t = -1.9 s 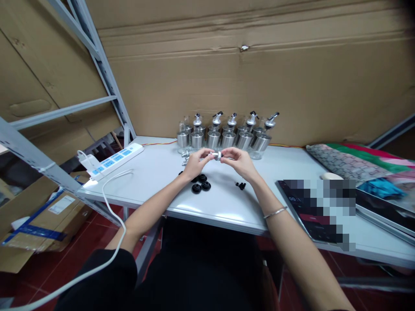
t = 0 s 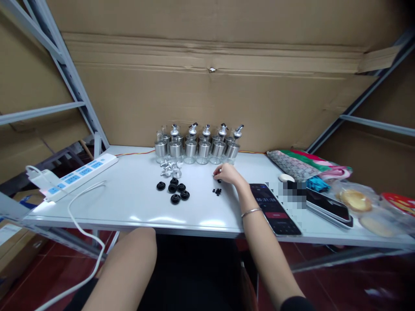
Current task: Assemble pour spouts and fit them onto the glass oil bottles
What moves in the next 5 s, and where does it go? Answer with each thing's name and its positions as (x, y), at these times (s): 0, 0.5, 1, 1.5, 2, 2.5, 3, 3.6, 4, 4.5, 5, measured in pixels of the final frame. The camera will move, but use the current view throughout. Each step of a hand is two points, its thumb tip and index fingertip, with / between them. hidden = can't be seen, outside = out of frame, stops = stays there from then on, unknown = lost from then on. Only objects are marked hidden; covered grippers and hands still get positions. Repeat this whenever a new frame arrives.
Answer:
silver pour spout with black collar: hidden hidden hidden hidden (194, 162) (197, 167) stops
right hand: (211, 171)/(212, 170) (209, 163)/(209, 163) (206, 161)/(205, 164) (199, 168)/(198, 169) (203, 162)/(202, 163) (205, 159)/(205, 158) (204, 160)/(203, 161) (204, 161)/(204, 163) (204, 160)/(203, 162) (204, 160)/(202, 163) (201, 167)/(200, 163)

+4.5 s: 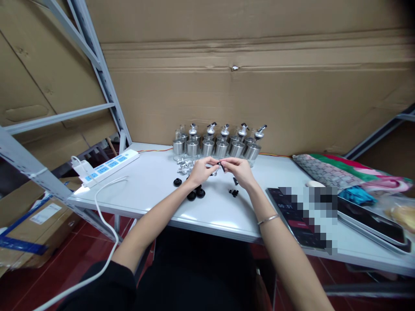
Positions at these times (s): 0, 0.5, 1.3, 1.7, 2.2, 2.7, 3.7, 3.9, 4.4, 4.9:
silver pour spout with black collar: (214, 169) (214, 168) (215, 164) (218, 161) (220, 162) (223, 163) stops
small black spout lever: (221, 165) (217, 161) hidden hidden (214, 159) (217, 161) (218, 162) (218, 163) (218, 163) hidden
left hand: (219, 166)/(220, 164) (216, 162)/(215, 161) (215, 158)/(211, 161) (213, 155)/(211, 156) (213, 157)/(211, 157) (217, 163)/(215, 161) (219, 163)/(216, 167) (218, 163)/(216, 164) (217, 164)/(218, 161) (219, 166)/(219, 164)
right hand: (221, 159)/(219, 162) (218, 166)/(217, 162) (209, 171)/(220, 166) (213, 167)/(220, 161) (217, 168)/(220, 158) (216, 169)/(221, 152) (213, 167)/(222, 150) (213, 167)/(222, 150) (213, 168)/(221, 151) (215, 169)/(222, 157)

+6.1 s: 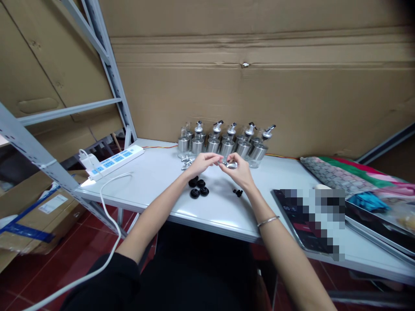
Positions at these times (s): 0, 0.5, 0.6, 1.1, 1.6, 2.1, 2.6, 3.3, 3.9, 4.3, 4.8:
silver pour spout with black collar: (231, 165) (239, 165) (240, 163) (251, 163) (263, 164) (252, 169) (248, 173) (248, 177) (248, 182) (248, 174) (167, 118)
glass oil bottle with steel sleeve: (183, 145) (183, 145) (183, 145) (186, 137) (241, 164) (241, 197) (238, 196) (238, 198) (237, 200) (239, 196) (167, 140)
left hand: (220, 157)/(222, 158) (191, 144)/(193, 143) (189, 143)/(189, 138) (187, 139)/(181, 132) (236, 172)/(225, 158) (245, 204)/(236, 187) (244, 204)/(236, 187) (245, 205)/(235, 187) (246, 205)/(234, 188) (246, 204)/(235, 182) (177, 143)/(169, 133)
right hand: (221, 165)/(228, 163) (225, 162)/(233, 164) (225, 161)/(231, 162) (237, 152)/(234, 160) (264, 152)/(258, 165) (261, 148)/(249, 169) (256, 152)/(251, 173) (258, 158)/(252, 178) (251, 161)/(246, 180) (263, 160)/(247, 161) (264, 138)/(255, 141)

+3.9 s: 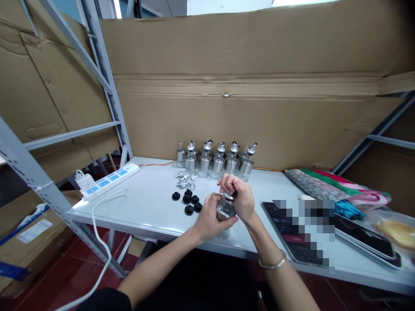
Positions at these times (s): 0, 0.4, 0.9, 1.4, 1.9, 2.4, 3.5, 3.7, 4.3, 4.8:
silver pour spout with black collar: (229, 195) (230, 189) (162, 143) (166, 144) (180, 146) stops
glass oil bottle with steel sleeve: (225, 213) (226, 209) (161, 164) (167, 161) (179, 163) stops
small black spout plug: hidden hidden hidden hidden hidden hidden hidden hidden (225, 204) (221, 190)
left hand: (237, 219)/(225, 203) (237, 217)/(225, 197) (172, 161)/(164, 152) (172, 159)/(165, 151) (175, 164)/(173, 160) (182, 168)/(181, 166) (212, 188)/(211, 185) (214, 195)/(216, 187) (211, 191)/(210, 182) (211, 190)/(210, 182)
right hand: (234, 177)/(233, 194) (244, 176)/(232, 177) (246, 156)/(240, 159) (241, 161)/(236, 162) (236, 166)/(237, 165) (221, 171)/(222, 169) (212, 179)/(209, 179) (214, 178)/(211, 180) (220, 200)/(223, 201) (207, 189)/(208, 189)

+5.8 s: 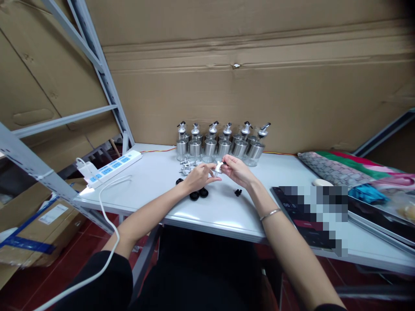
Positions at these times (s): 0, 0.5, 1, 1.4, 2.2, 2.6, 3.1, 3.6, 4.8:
silver pour spout body: (219, 167) (218, 165) (216, 164) (217, 164) (225, 159) (225, 160) (218, 170) (219, 167) (220, 161)
small black spout plug: (224, 162) (223, 160) (222, 159) (224, 160) (230, 154) (230, 154) (222, 162) (223, 160) (227, 155)
round black spout collar: hidden hidden hidden hidden hidden (204, 180) (204, 169) (207, 171) (214, 165)
left hand: (220, 181)/(216, 168) (219, 177)/(216, 164) (217, 174)/(214, 163) (216, 173)/(213, 163) (210, 180)/(200, 183) (212, 172)/(204, 176) (204, 157)/(199, 167) (207, 160)/(203, 167) (212, 170)/(211, 168)

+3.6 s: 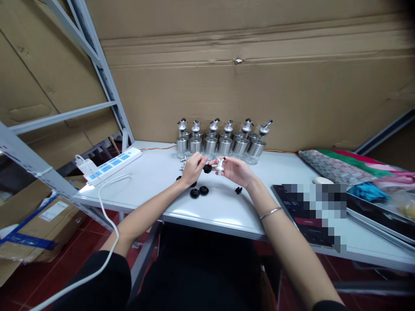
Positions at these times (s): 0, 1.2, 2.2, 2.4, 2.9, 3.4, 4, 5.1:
round black spout collar: (207, 168) (215, 163) (215, 166) (216, 166) (215, 166) (212, 166) (212, 166) (211, 170)
left hand: (207, 157)/(204, 165) (213, 168)/(211, 166) (213, 171)/(218, 160) (214, 171)/(218, 161) (214, 170)/(219, 160) (212, 170)/(216, 156) (211, 170)/(208, 171) (207, 175)/(202, 177)
right hand: (223, 158)/(218, 161) (228, 152)/(223, 152) (224, 157)/(218, 157) (224, 157)/(218, 158) (223, 157)/(217, 159) (215, 164)/(216, 163) (212, 169)/(215, 165) (209, 171)/(215, 170)

